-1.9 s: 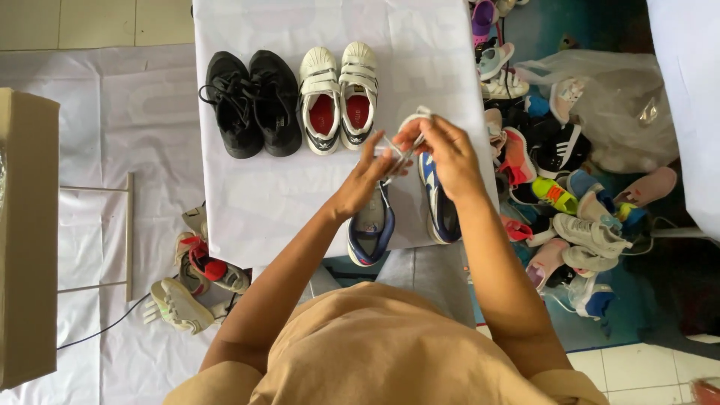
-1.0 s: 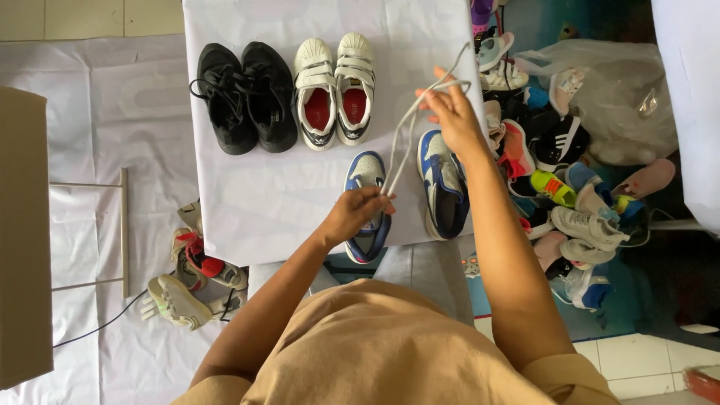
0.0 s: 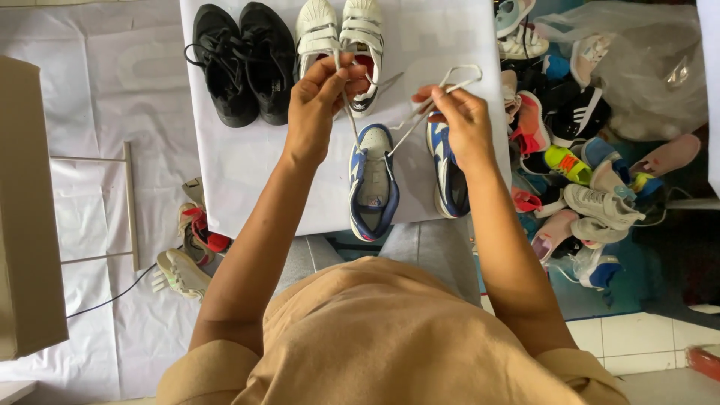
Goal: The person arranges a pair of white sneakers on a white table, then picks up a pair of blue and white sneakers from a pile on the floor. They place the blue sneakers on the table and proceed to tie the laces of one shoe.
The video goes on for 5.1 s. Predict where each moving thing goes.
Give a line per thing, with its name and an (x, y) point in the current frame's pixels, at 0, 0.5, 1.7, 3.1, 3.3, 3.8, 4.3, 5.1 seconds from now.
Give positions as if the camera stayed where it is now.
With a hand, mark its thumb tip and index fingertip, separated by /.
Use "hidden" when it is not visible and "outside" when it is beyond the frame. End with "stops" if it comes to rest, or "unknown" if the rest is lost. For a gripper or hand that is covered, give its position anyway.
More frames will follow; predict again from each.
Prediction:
white shoelace: (414, 117) (417, 90) (408, 79) (468, 53) (468, 59) (469, 45) (396, 92) (353, 99)
left hand: (345, 71)/(354, 58) (409, 63)/(422, 53) (395, 59)/(421, 78) (414, 157)/(429, 181) (396, 172)/(406, 200) (393, 161)/(409, 177) (392, 58)/(415, 61) (362, 157)/(359, 150)
right hand: (434, 94)/(421, 92) (421, 45)/(407, 23) (414, 61)/(392, 84) outside outside outside (404, 142)/(391, 127) (391, 146)/(387, 152)

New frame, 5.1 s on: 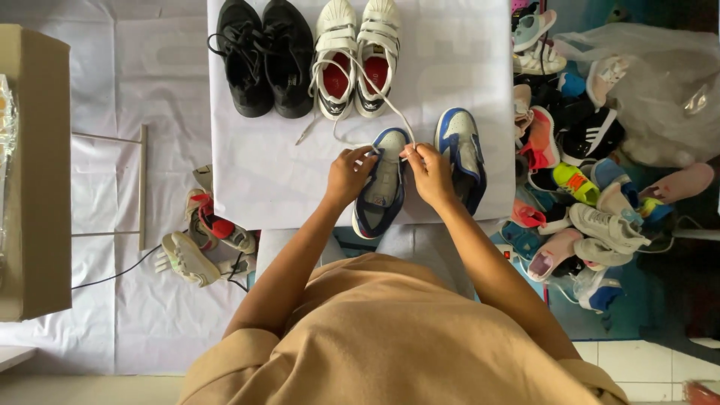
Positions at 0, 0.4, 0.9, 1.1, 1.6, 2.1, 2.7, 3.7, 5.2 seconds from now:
white shoelace: (371, 99) (370, 102) (370, 102) (371, 105) (369, 119) (411, 174) (419, 170) (390, 168) (374, 153)
left hand: (376, 158)/(373, 151) (375, 152)/(372, 146) (359, 153)/(359, 153) (355, 157)/(355, 155) (375, 162)/(374, 159) (364, 157)/(315, 117) (390, 163)/(404, 159) (406, 177)/(411, 170) (369, 173)/(370, 168)
right hand: (406, 151)/(401, 155) (406, 152)/(398, 155) (405, 157)/(398, 159) (403, 161)/(397, 161) (403, 166)/(397, 170) (453, 149)/(439, 157) (492, 133)/(481, 142) (435, 176)/(430, 166) (382, 174)/(387, 171)

